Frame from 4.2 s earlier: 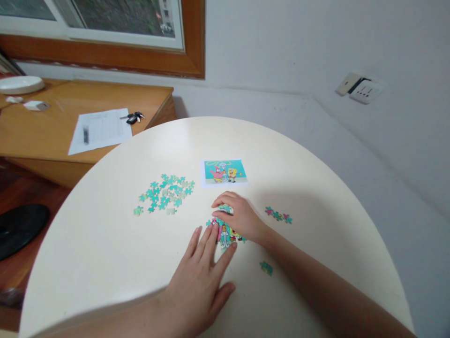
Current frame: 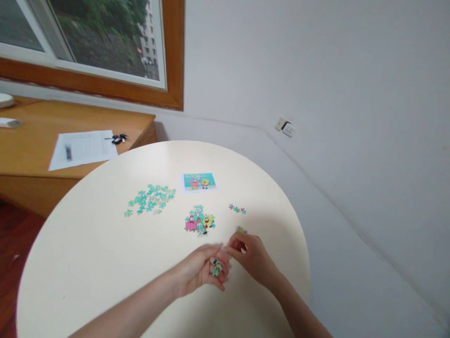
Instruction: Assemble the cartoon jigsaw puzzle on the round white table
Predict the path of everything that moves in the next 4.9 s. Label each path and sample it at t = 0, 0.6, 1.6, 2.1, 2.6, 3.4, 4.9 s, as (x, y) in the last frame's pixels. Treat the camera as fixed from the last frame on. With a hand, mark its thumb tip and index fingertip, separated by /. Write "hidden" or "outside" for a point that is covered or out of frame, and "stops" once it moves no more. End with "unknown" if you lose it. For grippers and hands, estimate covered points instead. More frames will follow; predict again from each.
yellow puzzle pieces: (241, 230) (241, 229) (233, 224) (213, 259) (212, 261) (212, 260) (209, 255)
left hand: (225, 244)/(228, 261) (217, 241)/(229, 254) (217, 239)/(227, 254) (216, 239)/(223, 252) (221, 253)/(220, 255) (220, 248)/(221, 255) (221, 244)/(217, 251)
right hand: (226, 247)/(230, 252) (241, 233)/(239, 230) (233, 231)/(228, 226) (226, 230)/(223, 231) (246, 236)/(246, 234) (226, 220)/(224, 220) (227, 212)/(225, 208)

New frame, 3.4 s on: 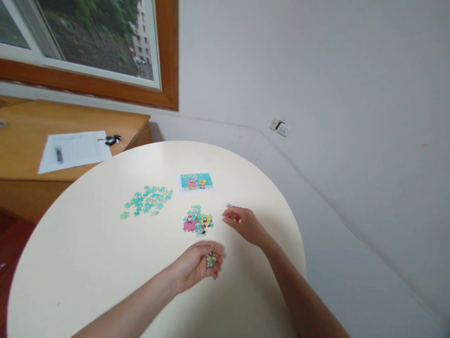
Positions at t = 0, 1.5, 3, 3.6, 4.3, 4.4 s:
left hand: (219, 247)/(219, 254) (219, 243)/(215, 250) (215, 237)/(218, 244) (214, 235)/(218, 244) stops
right hand: (224, 219)/(222, 219) (225, 212)/(222, 207) (230, 209)/(229, 207) stops

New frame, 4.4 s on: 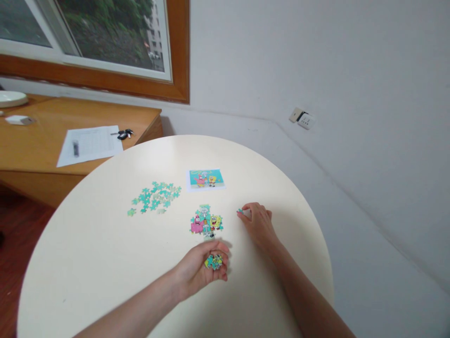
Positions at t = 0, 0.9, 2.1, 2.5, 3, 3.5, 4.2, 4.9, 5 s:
pink and teal puzzle piece: (240, 211) (218, 250) hidden hidden hidden hidden hidden hidden hidden
pink and teal puzzle piece: hidden (252, 213) (249, 214) (247, 215) (247, 216) (214, 253) hidden hidden hidden
left hand: (221, 240)/(227, 251) (218, 232)/(226, 251) (225, 249)/(228, 256) (224, 249)/(228, 257) (225, 248)/(228, 257) (221, 234)/(232, 254) (196, 215)/(200, 223) (131, 210)/(130, 208) (131, 211)/(130, 208)
right hand: (241, 212)/(243, 211) (222, 244)/(221, 248) (250, 216)/(250, 216) (248, 216)/(248, 214) (246, 216)/(248, 216) (218, 247)/(216, 255) (228, 228)/(224, 231) (233, 227)/(227, 227) (233, 228)/(227, 227)

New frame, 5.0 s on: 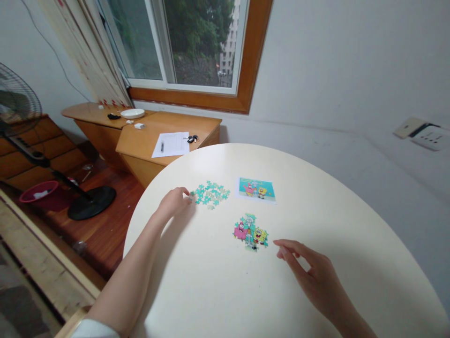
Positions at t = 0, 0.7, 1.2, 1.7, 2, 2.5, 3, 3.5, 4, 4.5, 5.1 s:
pale green puzzle piece: (191, 199) (191, 201) (192, 201) (197, 209) (197, 210) (202, 213) (208, 214) (247, 250) (251, 253) stops
left hand: (189, 200)/(188, 196) (188, 203)/(189, 200) (188, 204)/(189, 201) (193, 212)/(197, 209) (193, 213)/(195, 210) (197, 216)/(200, 213) (203, 215)/(205, 217) (251, 245)/(238, 248) (257, 249)/(244, 253) stops
right hand: (283, 248)/(275, 245) (278, 249)/(269, 247) (277, 248)/(267, 246) (277, 248)/(267, 245) (277, 247)/(267, 246) (277, 248)/(267, 247) (278, 248)/(268, 247) (268, 249)/(261, 241) (256, 253)/(252, 251) (257, 254)/(254, 256) (259, 254)/(256, 258)

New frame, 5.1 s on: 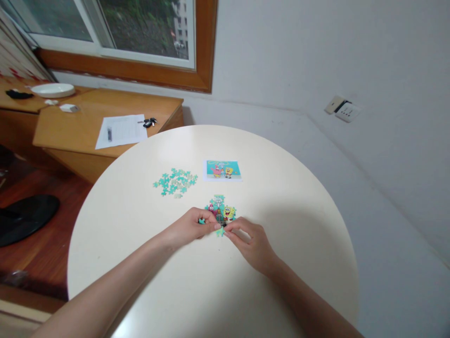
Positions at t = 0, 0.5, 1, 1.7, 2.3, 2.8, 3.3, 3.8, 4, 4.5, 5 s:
pale green puzzle piece: (220, 231) (223, 224) (223, 224) (211, 207) (212, 189) (209, 193) (213, 195) stops
left hand: (225, 226)/(213, 233) (219, 227)/(217, 227) (219, 225)/(219, 228) (205, 209)/(203, 213) (206, 190)/(204, 193) (203, 194)/(203, 196) (208, 196)/(207, 199) stops
right hand: (227, 230)/(225, 234) (231, 226)/(228, 228) (230, 224)/(228, 227) (230, 226)/(228, 224) (231, 225)/(226, 224) (231, 225)/(225, 226) (229, 227)/(224, 229) stops

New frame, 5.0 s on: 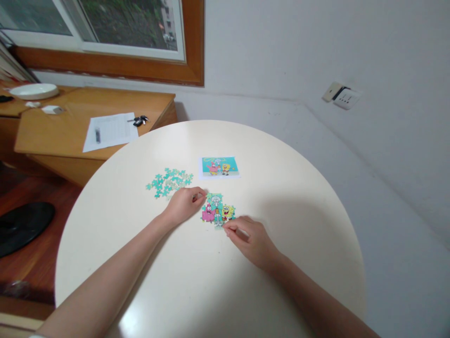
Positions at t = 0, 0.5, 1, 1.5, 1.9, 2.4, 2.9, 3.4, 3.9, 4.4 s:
left hand: (204, 197)/(205, 198) (203, 197)/(206, 198) (201, 199)/(208, 201) (202, 200)/(210, 200) (202, 199)/(209, 198) (202, 199)/(209, 198) (200, 202)/(210, 204) (203, 205)/(212, 207) (202, 203)/(210, 206) (199, 198)/(209, 200)
right hand: (228, 227)/(224, 234) (229, 228)/(225, 234) (229, 227)/(224, 233) (229, 227)/(225, 233) (229, 227)/(225, 233) (229, 228)/(225, 233) (229, 228)/(225, 234) (228, 228)/(224, 233) (231, 226)/(225, 230) (226, 231)/(224, 204)

